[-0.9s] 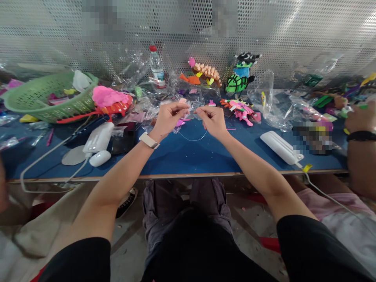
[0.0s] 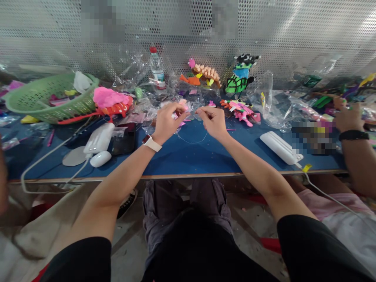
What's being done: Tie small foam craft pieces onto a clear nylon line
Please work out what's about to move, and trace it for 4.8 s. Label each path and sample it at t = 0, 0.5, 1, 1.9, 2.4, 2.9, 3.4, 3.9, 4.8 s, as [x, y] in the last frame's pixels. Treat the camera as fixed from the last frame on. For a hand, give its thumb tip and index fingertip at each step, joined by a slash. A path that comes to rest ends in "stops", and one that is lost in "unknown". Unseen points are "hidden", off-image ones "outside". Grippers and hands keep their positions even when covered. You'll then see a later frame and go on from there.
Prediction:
left hand: [192, 111]/[185, 114] [188, 106]/[183, 116] [190, 112]/[185, 111] [193, 112]/[190, 119] [193, 116]/[191, 113] [194, 118]/[190, 118] [192, 111]/[187, 116] [190, 114]/[193, 113] [198, 116]/[189, 118]
right hand: [195, 107]/[194, 117] [194, 112]/[195, 119] [190, 113]/[190, 120] [193, 115]/[193, 124] [192, 113]/[193, 119] stops

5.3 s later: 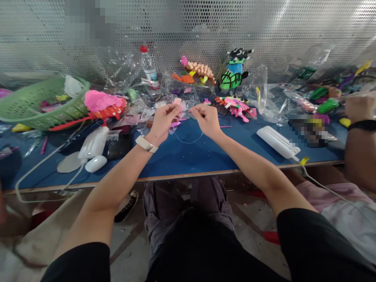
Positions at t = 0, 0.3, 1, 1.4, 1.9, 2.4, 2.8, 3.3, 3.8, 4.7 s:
left hand: [181, 106]/[179, 112] [184, 111]/[179, 106] [187, 112]/[187, 111] [191, 118]/[184, 114] [185, 106]/[180, 118] [184, 113]/[183, 113] [188, 115]/[185, 112] [191, 118]/[184, 117] [187, 109]/[180, 119] [185, 113]/[185, 113]

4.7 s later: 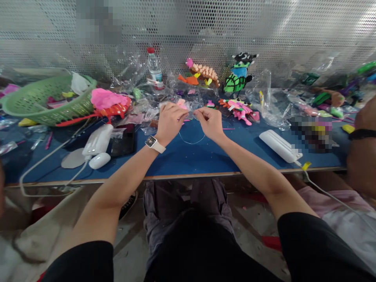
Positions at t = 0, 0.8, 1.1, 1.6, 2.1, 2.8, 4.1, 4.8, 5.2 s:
left hand: [189, 113]/[189, 114] [188, 119]/[188, 114] [186, 118]/[187, 113] [189, 119]/[185, 119] [188, 110]/[184, 118] [185, 113]/[190, 114] [188, 117]/[184, 121] [186, 115]/[187, 115] [183, 111]/[189, 112]

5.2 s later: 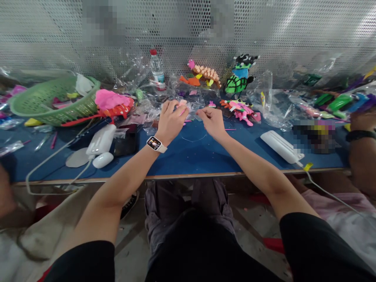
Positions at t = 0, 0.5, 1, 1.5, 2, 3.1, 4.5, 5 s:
left hand: [185, 112]/[191, 113] [188, 116]/[190, 113] [189, 118]/[189, 117] [188, 110]/[184, 119] [192, 117]/[190, 118] [191, 116]/[192, 117] [194, 112]/[186, 120] [188, 115]/[194, 114]
right hand: [195, 108]/[196, 117] [196, 110]/[198, 118] [195, 108]/[197, 118] [196, 108]/[197, 116] [192, 115]/[193, 120] [190, 113]/[194, 123] [192, 114]/[192, 122] [191, 110]/[194, 121]

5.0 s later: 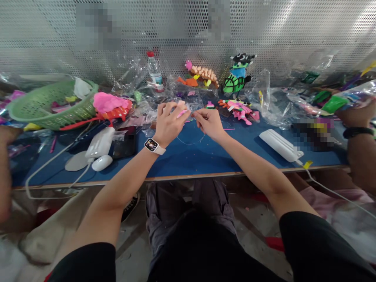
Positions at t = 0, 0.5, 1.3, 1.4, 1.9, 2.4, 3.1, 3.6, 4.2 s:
left hand: [187, 115]/[192, 115] [191, 116]/[191, 117] [191, 113]/[189, 118] [188, 110]/[187, 119] [187, 115]/[189, 116] [190, 115]/[187, 116] [191, 120]/[189, 118] [184, 110]/[185, 118] [186, 115]/[189, 117]

